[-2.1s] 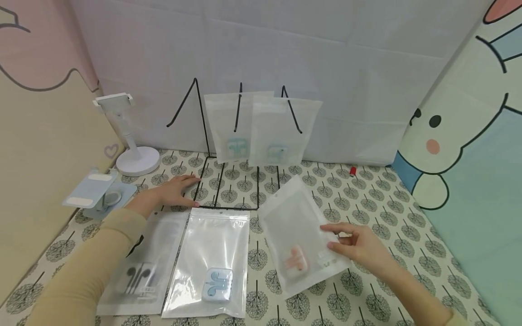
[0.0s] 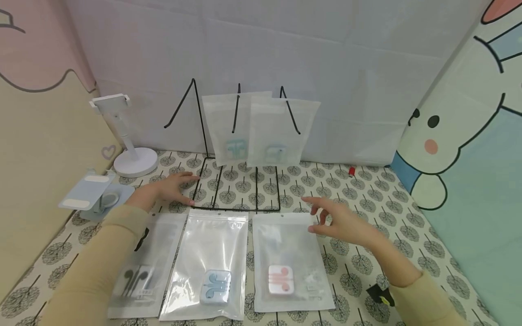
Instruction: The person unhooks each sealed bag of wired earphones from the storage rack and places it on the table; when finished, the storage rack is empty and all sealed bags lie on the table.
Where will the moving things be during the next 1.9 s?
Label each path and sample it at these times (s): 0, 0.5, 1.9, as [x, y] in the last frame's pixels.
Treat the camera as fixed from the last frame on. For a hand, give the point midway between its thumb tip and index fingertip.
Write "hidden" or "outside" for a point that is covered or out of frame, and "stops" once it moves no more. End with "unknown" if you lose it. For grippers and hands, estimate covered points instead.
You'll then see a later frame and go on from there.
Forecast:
right hand: [303, 214] [277, 178] [248, 134]

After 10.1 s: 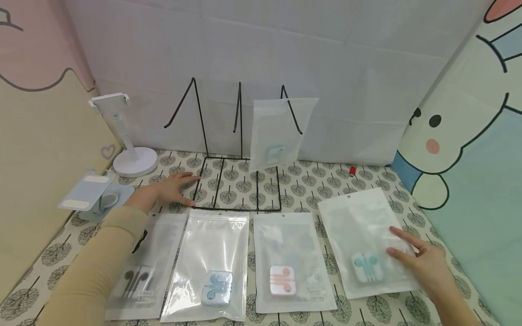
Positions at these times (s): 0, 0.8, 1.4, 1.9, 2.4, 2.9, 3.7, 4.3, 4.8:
sealed bag of teal earphones: [367, 242] [364, 252] [362, 258] [355, 260] stops
right hand: [387, 238] [382, 248] [379, 260] [382, 249] [372, 196] [338, 146] [299, 136] [294, 147] [298, 152]

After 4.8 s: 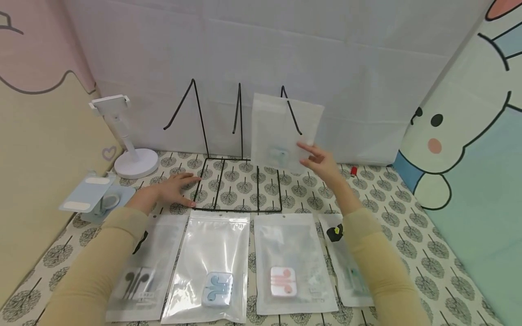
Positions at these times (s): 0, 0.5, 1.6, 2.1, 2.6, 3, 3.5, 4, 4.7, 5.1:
sealed bag of pale blue earphones: [285, 134] [292, 139] [303, 147] [305, 151] [313, 160] [320, 168] [326, 174] [356, 153] [350, 141] [332, 151]
right hand: [298, 152] [309, 156] [322, 159] [327, 164] [337, 172] [345, 176] [355, 183] [383, 166] [369, 154] [349, 161]

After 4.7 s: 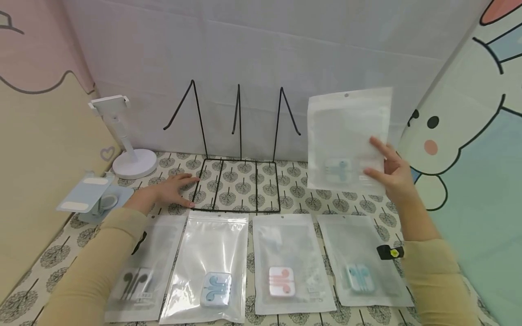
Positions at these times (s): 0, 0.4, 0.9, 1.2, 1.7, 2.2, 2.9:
sealed bag of pale blue earphones: [348, 142] [330, 152] [315, 168] [314, 172] [316, 177] [313, 184] [312, 188]
right hand: [366, 155] [347, 162] [329, 172] [328, 175] [330, 180] [327, 188] [327, 194]

